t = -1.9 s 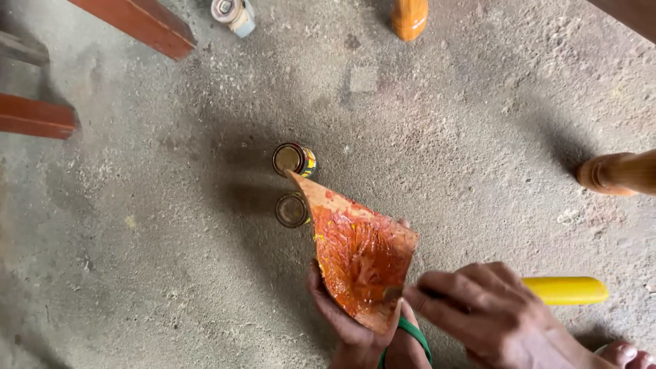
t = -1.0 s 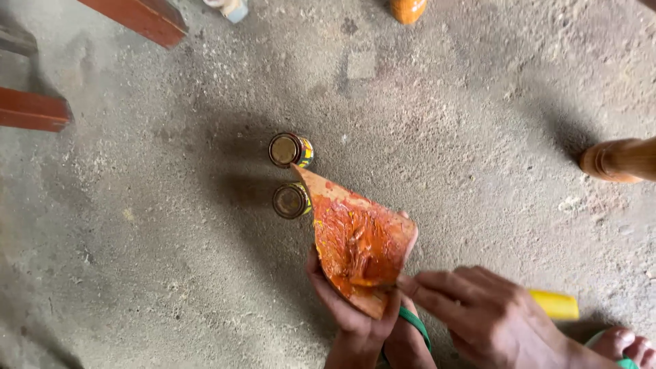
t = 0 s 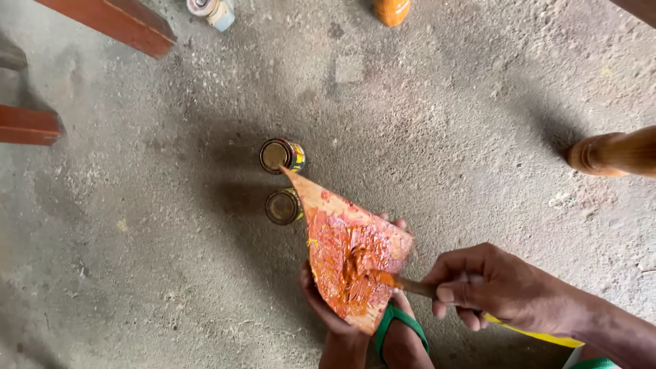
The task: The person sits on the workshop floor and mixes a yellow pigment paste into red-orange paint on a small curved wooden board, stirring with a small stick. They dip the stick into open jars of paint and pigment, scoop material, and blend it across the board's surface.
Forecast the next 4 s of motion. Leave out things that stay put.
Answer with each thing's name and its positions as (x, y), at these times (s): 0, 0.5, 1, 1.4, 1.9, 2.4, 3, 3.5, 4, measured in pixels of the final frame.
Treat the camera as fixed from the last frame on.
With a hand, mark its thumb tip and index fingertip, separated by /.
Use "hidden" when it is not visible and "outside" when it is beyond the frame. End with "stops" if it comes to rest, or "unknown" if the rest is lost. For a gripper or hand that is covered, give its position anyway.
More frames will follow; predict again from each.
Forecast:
curved wooden board with orange paint: (354, 252) (362, 248) (361, 252) (361, 251) (360, 250) (360, 248) (368, 247) (353, 245) (359, 239)
yellow-handled metal mixing spatula: (456, 299) (464, 268) (465, 272) (441, 300) (445, 309) (450, 290) (484, 264) (504, 258) (499, 262)
left hand: (320, 333)/(365, 298) (306, 296)/(362, 252) (306, 264)/(360, 222) (306, 255)/(364, 213) (306, 255)/(359, 213) (308, 259)/(362, 216) (319, 264)/(361, 226) (314, 271)/(337, 240) (316, 247)/(354, 218)
right hand: (435, 288)/(423, 282) (463, 307)/(426, 271) (460, 302)/(420, 266) (427, 304)/(415, 294) (428, 300)/(432, 310) (432, 299)/(434, 301) (476, 296)/(432, 260) (456, 307)/(422, 254) (461, 316)/(419, 257)

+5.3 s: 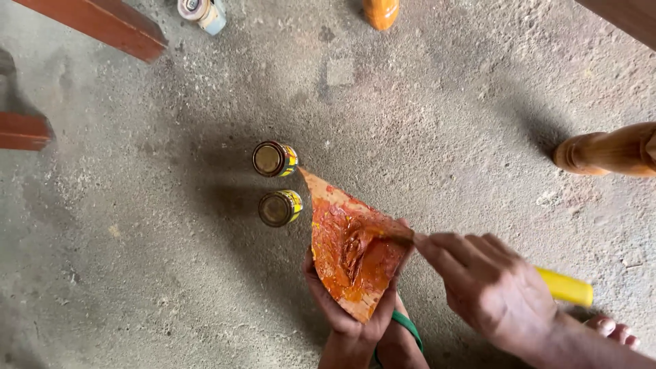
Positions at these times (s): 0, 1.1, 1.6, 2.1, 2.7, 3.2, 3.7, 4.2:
curved wooden board with orange paint: (355, 245) (360, 254) (355, 250) (350, 256) (342, 254) (345, 250) (350, 251) (354, 249)
yellow-handled metal mixing spatula: (472, 259) (463, 254) (455, 282) (450, 270) (417, 312) (430, 305) (432, 328) (428, 309)
left hand: (304, 252)/(349, 214) (322, 277)/(346, 251) (319, 273)/(343, 246) (300, 358)/(350, 294) (292, 269)/(344, 219) (293, 267)/(343, 214) (295, 264)/(339, 217) (300, 279)/(349, 233)
right hand: (451, 277)/(425, 242) (448, 278)/(416, 240) (446, 290)/(419, 258) (446, 302)/(412, 264) (424, 328)/(403, 301) (410, 314)/(399, 303) (410, 315)/(400, 322) (434, 305)/(431, 306)

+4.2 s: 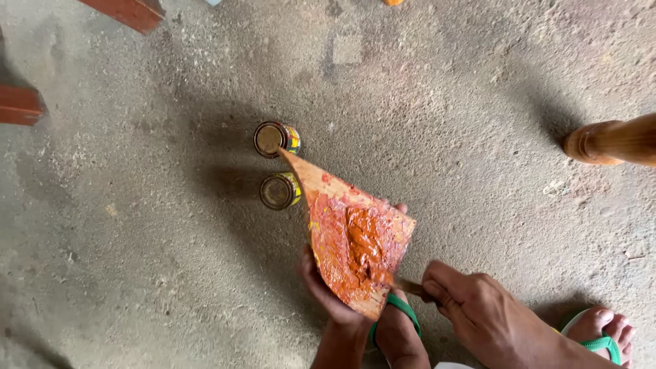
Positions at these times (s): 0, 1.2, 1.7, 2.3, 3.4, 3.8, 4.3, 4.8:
curved wooden board with orange paint: (356, 236) (358, 237) (362, 245) (374, 241) (357, 235) (358, 234) (345, 235) (360, 238)
yellow-handled metal mixing spatula: (430, 296) (457, 294) (462, 273) (477, 242) (459, 271) (445, 283) (450, 293) (453, 296)
left hand: (300, 266)/(351, 219) (306, 248)/(346, 213) (307, 239)/(352, 210) (334, 226)/(370, 215) (279, 238)/(334, 190) (285, 249)/(342, 208) (275, 254)/(330, 204) (279, 254)/(334, 191)
right hand: (436, 293)/(433, 293) (452, 323)/(425, 275) (455, 281)/(439, 262) (473, 247)/(461, 237) (446, 270)/(438, 260) (434, 292)/(418, 276) (454, 325)/(415, 280) (442, 293)/(426, 279)

